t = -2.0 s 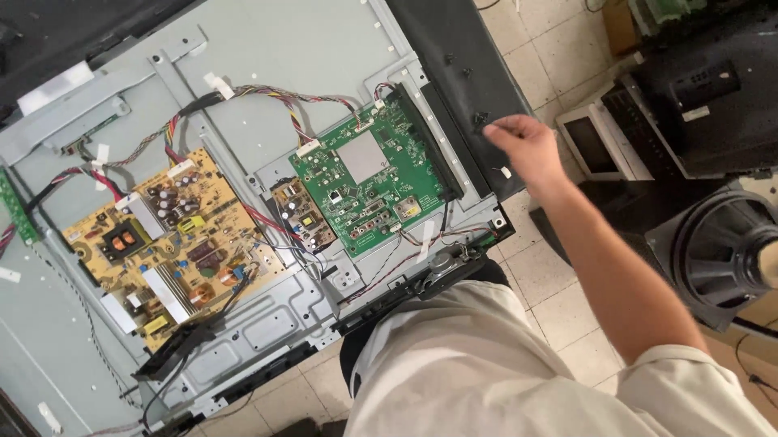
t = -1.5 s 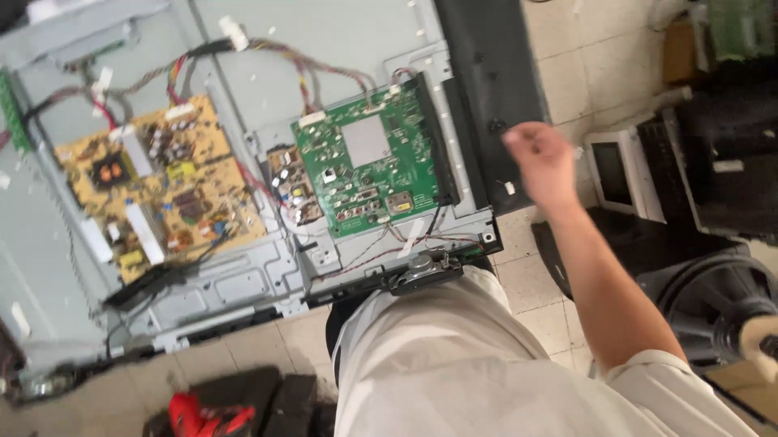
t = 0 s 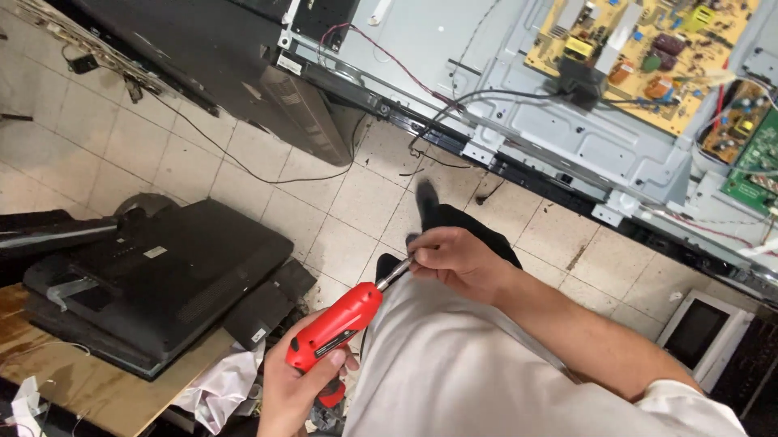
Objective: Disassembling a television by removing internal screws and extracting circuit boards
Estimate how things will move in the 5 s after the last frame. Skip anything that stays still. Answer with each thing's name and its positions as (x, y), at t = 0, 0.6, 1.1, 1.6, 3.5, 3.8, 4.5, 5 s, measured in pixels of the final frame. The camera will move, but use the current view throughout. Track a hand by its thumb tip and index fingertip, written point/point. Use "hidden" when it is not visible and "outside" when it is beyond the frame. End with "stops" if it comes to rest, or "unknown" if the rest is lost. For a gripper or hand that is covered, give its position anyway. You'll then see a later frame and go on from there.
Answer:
red cordless screwdriver: (333, 330) (300, 232) (290, 189) (354, 134) hidden (276, 136) (377, 74) (374, 73)
left hand: (343, 351)/(339, 316) (305, 253)/(298, 232) (296, 220)/(292, 191) (356, 167)/(332, 126) unknown
right hand: (419, 255)/(411, 250) (385, 171)/(380, 172) (381, 159)/(377, 160) (379, 126)/(362, 129) (345, 124)/(332, 129) (344, 127)/(331, 132) (364, 149)/(354, 147) (369, 139)/(356, 138)

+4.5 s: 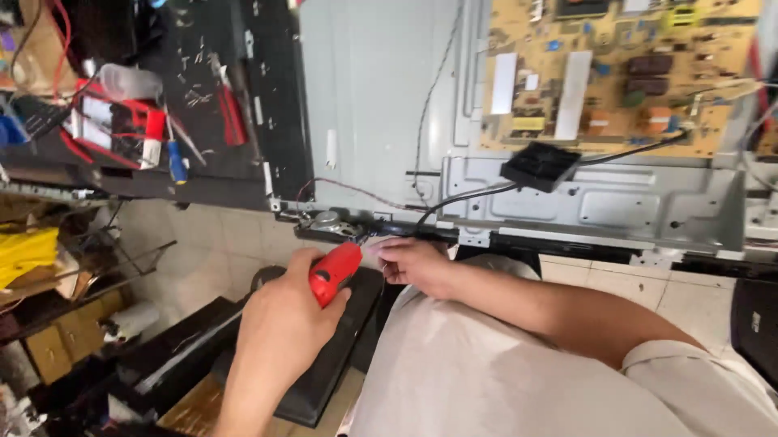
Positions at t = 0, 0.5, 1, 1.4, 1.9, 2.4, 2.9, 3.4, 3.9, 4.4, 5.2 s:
red cordless screwdriver: (334, 271) (332, 270) (330, 266) (332, 266) (338, 266) (341, 266) (304, 348) (244, 326) (244, 269) (260, 251) (261, 248)
left hand: (343, 296)/(323, 262) (359, 286)/(299, 260) (356, 278)/(301, 278) (359, 277)/(303, 280) (363, 276)/(309, 279) (368, 279)/(312, 276) (317, 363)/(301, 344) (254, 342)/(239, 317) (248, 288)/(235, 265) (261, 264)/(244, 261) (272, 265)/(240, 262)
right hand: (379, 252)/(372, 250) (378, 251)/(367, 251) (381, 252)/(370, 250) (383, 253)/(371, 251) (388, 265)/(375, 257) (387, 246)/(379, 260) (367, 263)/(357, 271) (298, 258)/(296, 269) (306, 229)/(301, 211) (285, 226)/(269, 231) (412, 256)/(409, 247)

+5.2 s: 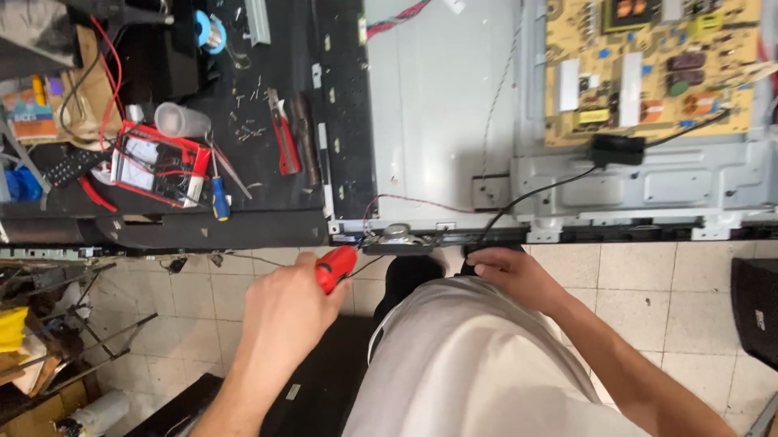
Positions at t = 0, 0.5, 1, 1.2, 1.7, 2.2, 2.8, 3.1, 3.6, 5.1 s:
red cordless screwdriver: (334, 267) (337, 270) (330, 267) (317, 272) (226, 211) (294, 258) (437, 297) (428, 318) (496, 346) (488, 321)
left hand: (346, 284)/(312, 284) (350, 280)/(320, 291) (351, 273)/(318, 271) (333, 271)/(317, 286) (249, 221)/(218, 209) (306, 238)/(334, 276) (453, 314)/(440, 289) (445, 327)/(428, 330) (514, 350)/(501, 358) (511, 325)/(491, 328)
right hand: (478, 267)/(468, 260) (524, 265)/(512, 257) (535, 266)/(520, 257) (540, 275)/(527, 265) unknown

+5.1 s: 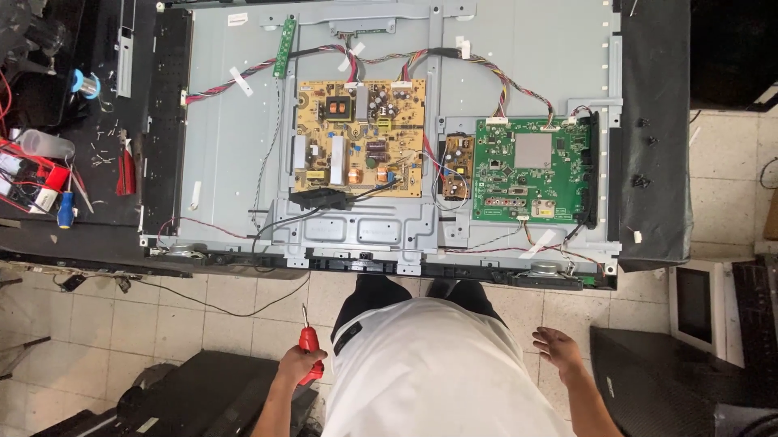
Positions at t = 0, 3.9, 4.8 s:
red cordless screwdriver: (309, 348) (296, 328) (74, 235)
left hand: (325, 354)/(313, 357) (312, 327)/(293, 340) (117, 233)/(110, 242)

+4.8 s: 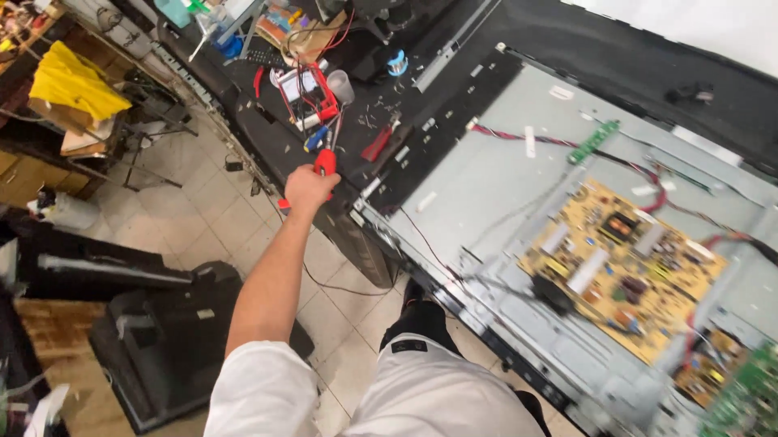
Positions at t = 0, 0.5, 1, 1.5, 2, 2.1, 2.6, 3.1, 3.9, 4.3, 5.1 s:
red cordless screwdriver: (322, 168) (335, 139) (333, 142) (330, 145) stops
narrow green circuit board: (593, 142) (594, 130) (602, 140) (563, 154) (485, 157) (486, 165) (458, 148) (453, 158) (446, 149) (474, 184) (467, 165)
black plastic button housing: hidden hidden (448, 38) (443, 31) (433, 110) (438, 123) (449, 140) (444, 141) (445, 132) (450, 144) (448, 146)
left hand: (336, 181)/(323, 181) (350, 144)/(326, 151) (437, 56)/(443, 55) (437, 44)/(435, 38) (424, 99)/(442, 114) (428, 113)/(450, 127) (437, 143)/(458, 142) (433, 143)/(456, 145) (434, 145)/(451, 143) (437, 149)/(455, 149) (431, 150)/(450, 153)

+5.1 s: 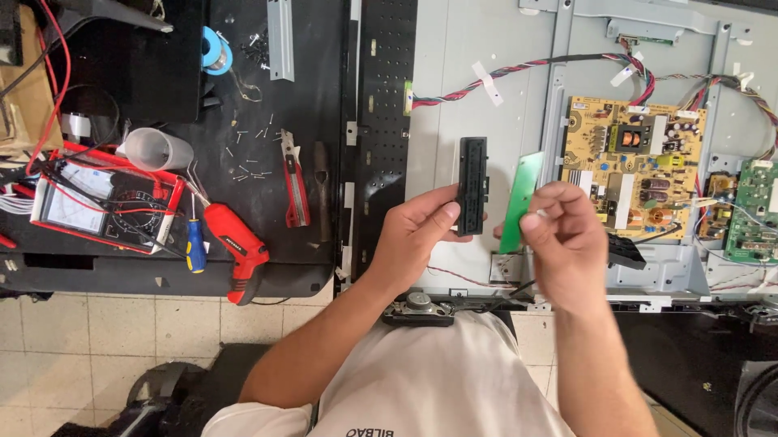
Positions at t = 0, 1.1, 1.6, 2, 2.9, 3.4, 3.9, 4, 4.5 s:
narrow green circuit board: (520, 202) (489, 220) (496, 213) (486, 211) (496, 229) (524, 265) (486, 283) (470, 281) (407, 272)
black plastic button housing: (472, 186) (480, 214) (483, 209) (472, 211) (485, 237) (514, 267) (452, 278) (419, 275) (377, 243)
left hand: (459, 209)/(471, 187) (469, 248)/(481, 213) (470, 242)/(477, 210) (468, 244)/(474, 227) (494, 263)/(495, 255) (523, 287)/(526, 279) (418, 276)/(432, 272) (395, 269)/(406, 267) (350, 235)/(343, 212)
right hand: (522, 217)/(538, 194) (482, 201)/(489, 159) (503, 212)/(502, 183) (486, 215)/(491, 186) (498, 224)/(493, 219) (527, 250)/(519, 246) (473, 299)/(474, 260) (449, 287)/(446, 265) (411, 265)/(416, 246)

